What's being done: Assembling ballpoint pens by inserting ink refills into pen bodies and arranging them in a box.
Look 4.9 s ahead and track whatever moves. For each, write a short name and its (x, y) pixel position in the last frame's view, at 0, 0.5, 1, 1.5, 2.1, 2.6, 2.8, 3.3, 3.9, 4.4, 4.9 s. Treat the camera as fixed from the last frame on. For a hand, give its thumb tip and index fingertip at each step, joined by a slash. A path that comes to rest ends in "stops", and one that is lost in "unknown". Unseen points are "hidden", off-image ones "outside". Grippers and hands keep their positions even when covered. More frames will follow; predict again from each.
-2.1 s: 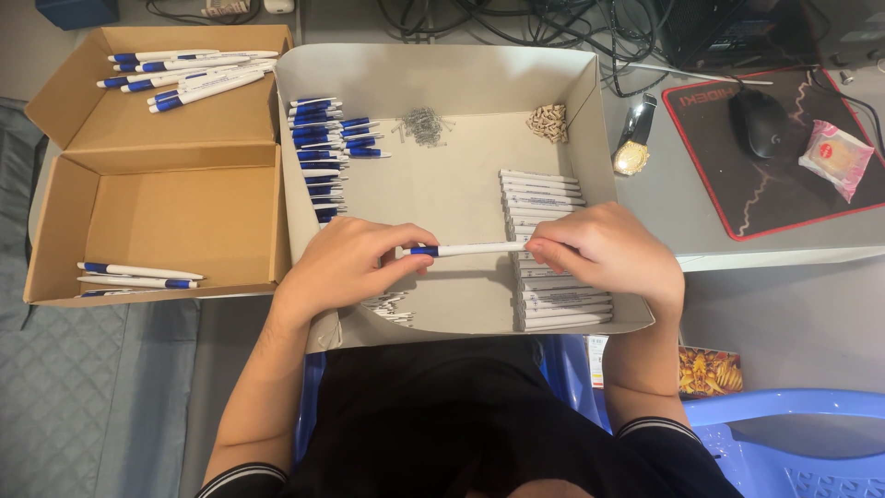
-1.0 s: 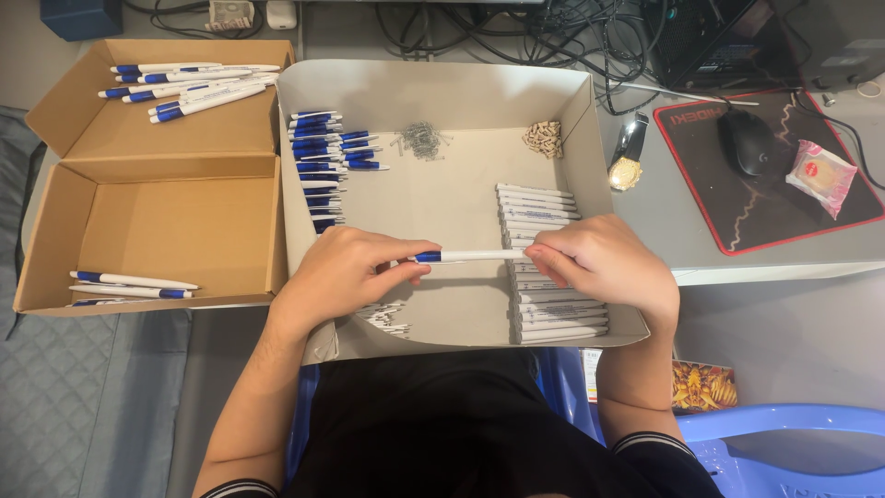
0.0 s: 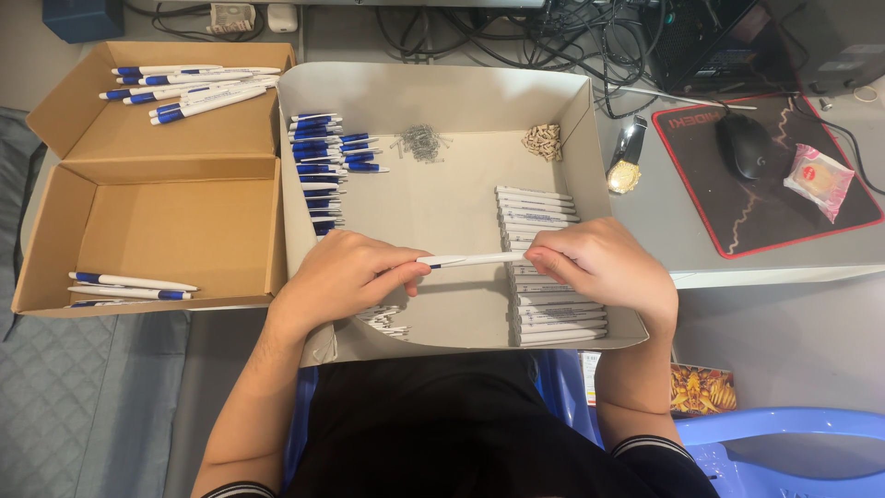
left hand: (419, 269)/(434, 269) (416, 264)/(417, 284) (421, 261)/(414, 291) (420, 260)/(412, 292) (425, 267)/(426, 266) (417, 272)/(429, 260) (417, 273)/(427, 266) (419, 267)/(425, 271) (418, 259)/(410, 286) (415, 254)/(400, 291) (418, 253)/(408, 291)
right hand: (534, 245)/(550, 273) (530, 247)/(543, 271) (531, 253)/(533, 266) (532, 260)/(524, 256) (532, 254)/(525, 258) (533, 247)/(536, 269) (532, 247)/(536, 270) (532, 248)/(531, 267) (533, 251)/(525, 262) (530, 254)/(524, 259) (529, 255)/(524, 254)

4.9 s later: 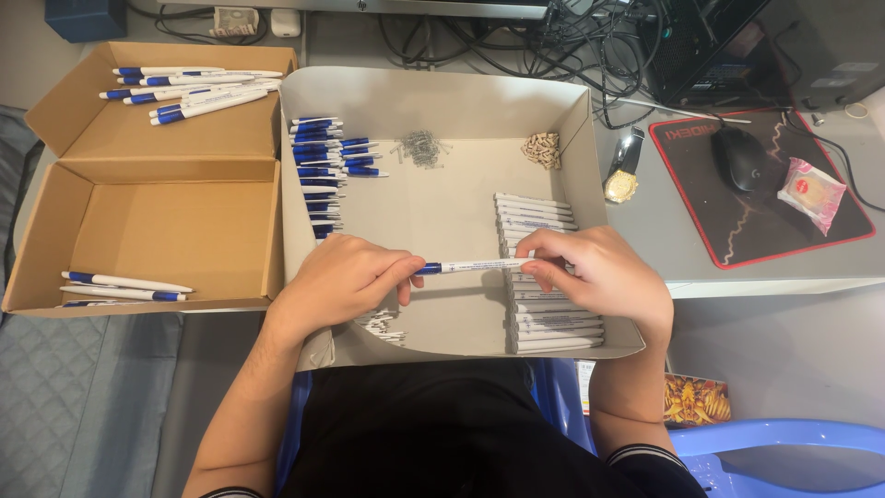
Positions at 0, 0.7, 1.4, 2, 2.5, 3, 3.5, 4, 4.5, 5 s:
left hand: (418, 258)/(407, 296) (425, 275)/(433, 261) (414, 277)/(424, 255) (414, 270)/(423, 259) (413, 267)/(421, 276) (414, 264)/(406, 291) (421, 286)/(425, 254) (416, 279)/(421, 259) (416, 273)/(424, 267) (414, 269)/(421, 279)

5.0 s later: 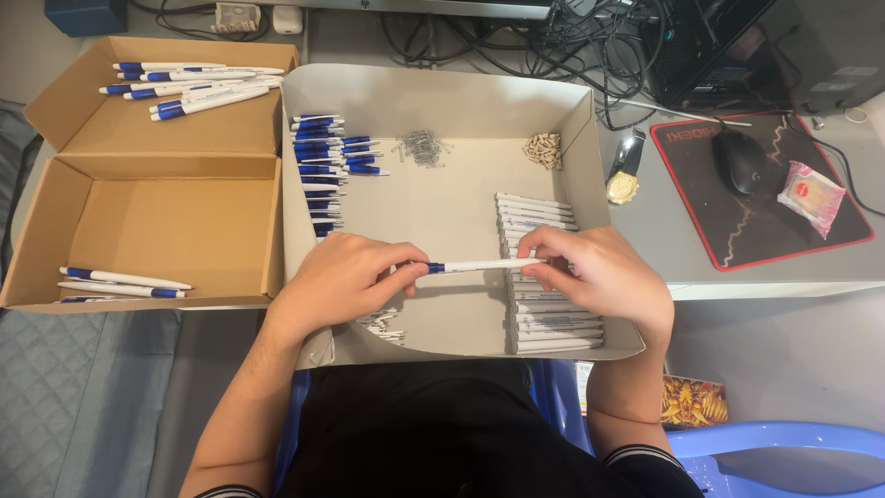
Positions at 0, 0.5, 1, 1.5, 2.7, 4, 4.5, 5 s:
white pen barrel: (492, 264) (493, 261) (493, 260) (492, 260) (493, 259) (498, 245) (500, 245) (495, 261)
blue pen cap with white clip: (431, 267) (428, 264) (430, 265) (430, 264) (429, 263) (411, 226) (407, 226) (411, 205)
thin white ink refill: hidden hidden hidden hidden hidden (445, 233) (448, 231) (442, 257)
left hand: (414, 268)/(422, 278) (420, 273)/(427, 272) (419, 278)/(428, 258) (417, 268)/(430, 266) (418, 274)/(430, 259) (402, 231)/(413, 220) (399, 230)/(407, 213) (404, 210)/(405, 195)

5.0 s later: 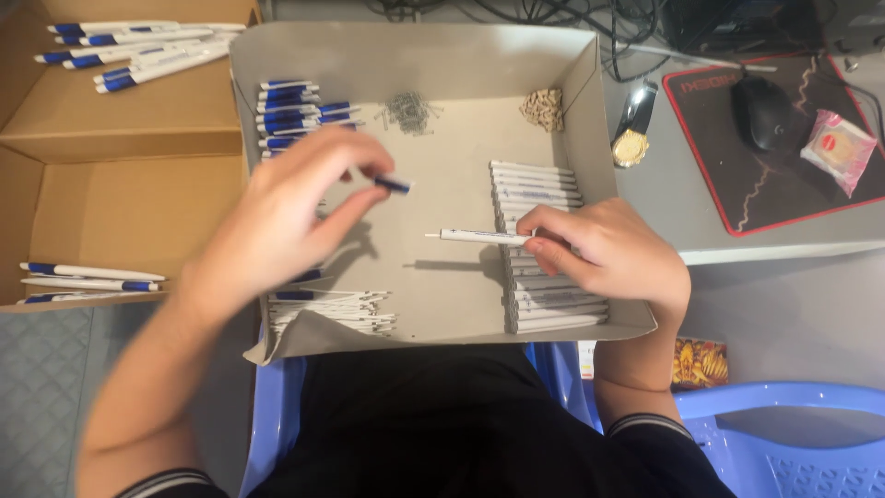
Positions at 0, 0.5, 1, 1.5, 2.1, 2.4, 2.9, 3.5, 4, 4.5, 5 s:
white pen barrel: (491, 238) (490, 244) (486, 243) (486, 244) (486, 245) (485, 246) (484, 247) (484, 249) (488, 219) (496, 220) (498, 243)
blue pen cap with white clip: (391, 184) (517, 80) hidden hidden (447, 81) (362, 103) hidden hidden (331, 115) stops
thin white ink refill: (433, 235) (432, 247) (428, 248) (428, 250) (429, 251) (428, 251) (427, 253) (428, 255) hidden hidden hidden
left hand: (383, 189)/(384, 173) (489, 76)/(494, 72) (564, 61)/(572, 38) (549, 73)/(547, 75) (387, 74)/(423, 71) (319, 98)/(332, 101) (305, 103)/(323, 121) (328, 104)/(331, 100) (406, 241)/(429, 213) (385, 211)/(392, 250) (410, 228)/(437, 251)
right hand: (533, 240)/(528, 237) (534, 243)/(532, 246) (533, 238)/(530, 243) (534, 238)/(529, 243) (531, 242)/(528, 249) (530, 244)/(527, 247) (529, 245)/(527, 248) (528, 245)/(524, 248) (532, 226)/(526, 219) (525, 219)/(518, 211) (479, 253)/(447, 230)

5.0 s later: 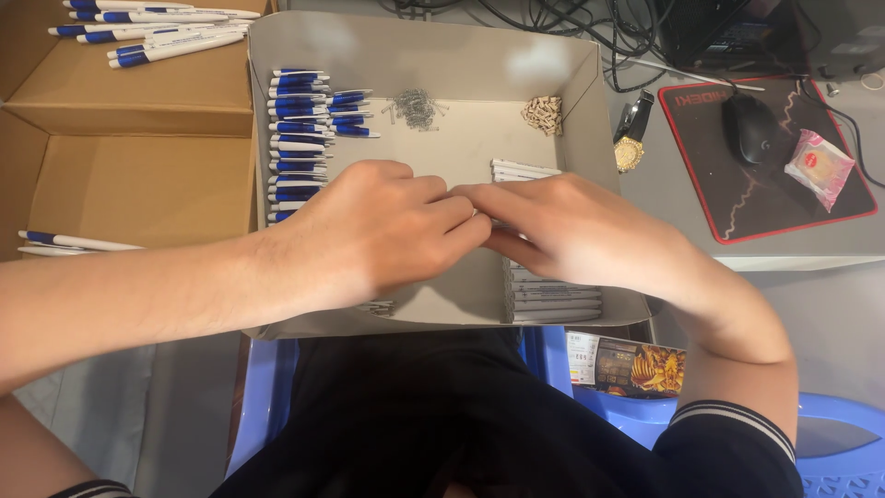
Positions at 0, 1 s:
left hand: (422, 206)/(447, 228) (329, 231)/(349, 238)
right hand: (487, 233)/(456, 210) (502, 215)/(503, 215)

